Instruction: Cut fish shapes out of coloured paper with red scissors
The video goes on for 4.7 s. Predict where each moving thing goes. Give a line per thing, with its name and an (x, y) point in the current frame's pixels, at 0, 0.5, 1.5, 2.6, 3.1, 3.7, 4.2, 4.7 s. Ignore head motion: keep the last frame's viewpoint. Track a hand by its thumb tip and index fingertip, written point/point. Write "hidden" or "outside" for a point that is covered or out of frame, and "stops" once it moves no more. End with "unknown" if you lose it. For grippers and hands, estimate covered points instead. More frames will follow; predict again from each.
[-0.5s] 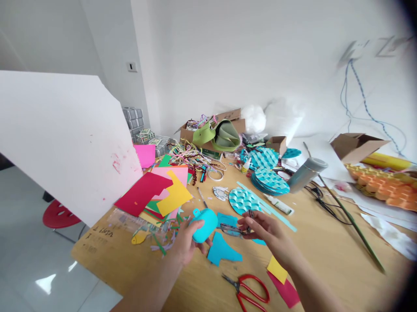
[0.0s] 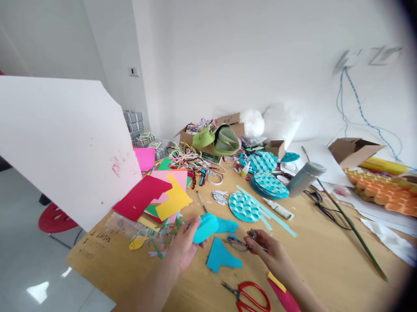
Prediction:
turquoise glasses case: (205, 228) (208, 201) hidden (217, 134) stops
thin-framed eyeglasses: (241, 243) (247, 239) (245, 231) (245, 231) (259, 234) (269, 285) outside outside
green bag: (216, 140) (216, 140) (219, 132) (216, 138) stops
left hand: (200, 216)/(203, 220) (205, 190)/(209, 194) unknown
right hand: (247, 237)/(246, 238) (254, 238)/(253, 239) (238, 137)/(238, 141) (255, 225)/(250, 221) (271, 228)/(265, 223) (297, 288)/(286, 275) outside outside

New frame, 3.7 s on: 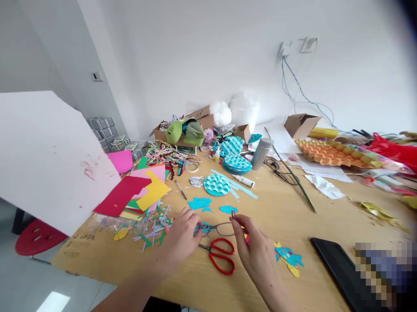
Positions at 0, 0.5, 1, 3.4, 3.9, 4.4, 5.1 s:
thin-framed eyeglasses: (218, 228) (218, 257) (215, 250) hidden hidden hidden hidden
red scissors: (218, 254) (218, 254) (218, 254) (218, 254) (218, 254) (221, 252) (230, 207)
large blue paper piece: (203, 228) (203, 228) (203, 228) (203, 228) (203, 228) (199, 224) (200, 204)
left hand: (199, 228)/(203, 228) (195, 244)/(199, 246) (188, 227)/(193, 228) unknown
right hand: (235, 224)/(230, 220) (243, 238)/(246, 245) (241, 235)/(246, 251) unknown

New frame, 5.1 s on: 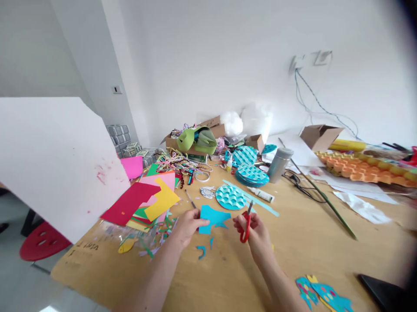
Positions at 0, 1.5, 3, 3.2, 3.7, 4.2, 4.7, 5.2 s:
red scissors: (247, 224) (232, 248) stops
left hand: (211, 224)/(211, 219) (208, 221)/(208, 225) (212, 224)/(212, 229) stops
right hand: (237, 214)/(241, 218) (214, 236)/(224, 245) stops

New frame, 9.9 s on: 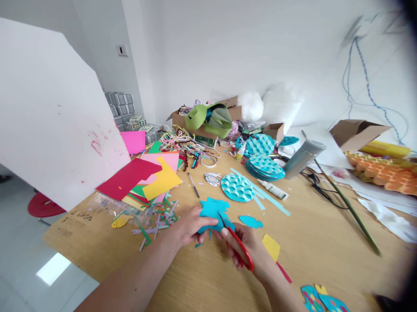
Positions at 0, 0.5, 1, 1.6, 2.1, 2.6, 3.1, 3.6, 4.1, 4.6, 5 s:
left hand: (220, 220)/(221, 223) (221, 222)/(221, 226) (222, 222)/(220, 226) (221, 221)/(221, 226) (223, 224)/(224, 229) (221, 226)/(225, 229) (221, 223)/(225, 228) (222, 228)/(223, 232) stops
right hand: (217, 231)/(225, 241) (218, 232)/(224, 241) (217, 231)/(224, 241) (218, 233)/(225, 242) (218, 234)/(225, 242) (218, 235)/(227, 243) (219, 235)/(226, 243) (220, 240)/(225, 246) stops

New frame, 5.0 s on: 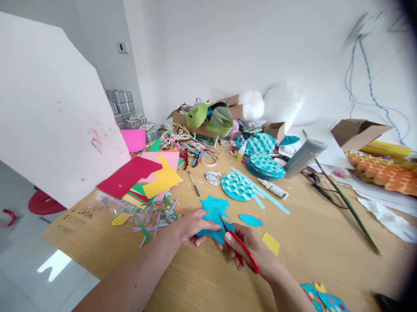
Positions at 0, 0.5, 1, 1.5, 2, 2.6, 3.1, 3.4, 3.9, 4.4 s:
red scissors: (241, 246) (242, 246) (241, 246) (243, 238) (230, 238) stops
large blue paper piece: (215, 216) (215, 216) (215, 216) (217, 214) (214, 209) stops
left hand: (223, 226)/(224, 232) (223, 226)/(224, 231) (222, 226)/(224, 231) (215, 204)/(223, 219) (222, 213)/(223, 209) (221, 213)/(219, 216) (220, 214)/(218, 217) (220, 214)/(218, 217) (220, 214)/(217, 217) (221, 215)/(216, 219)
right hand: (221, 237)/(225, 244) (221, 236)/(226, 244) (220, 236)/(226, 244) (226, 227)/(234, 239) (217, 221)/(223, 233) (216, 222)/(217, 233) (216, 226)/(218, 235) (216, 225)/(218, 235) (216, 227)/(223, 237) (216, 227)/(223, 239)

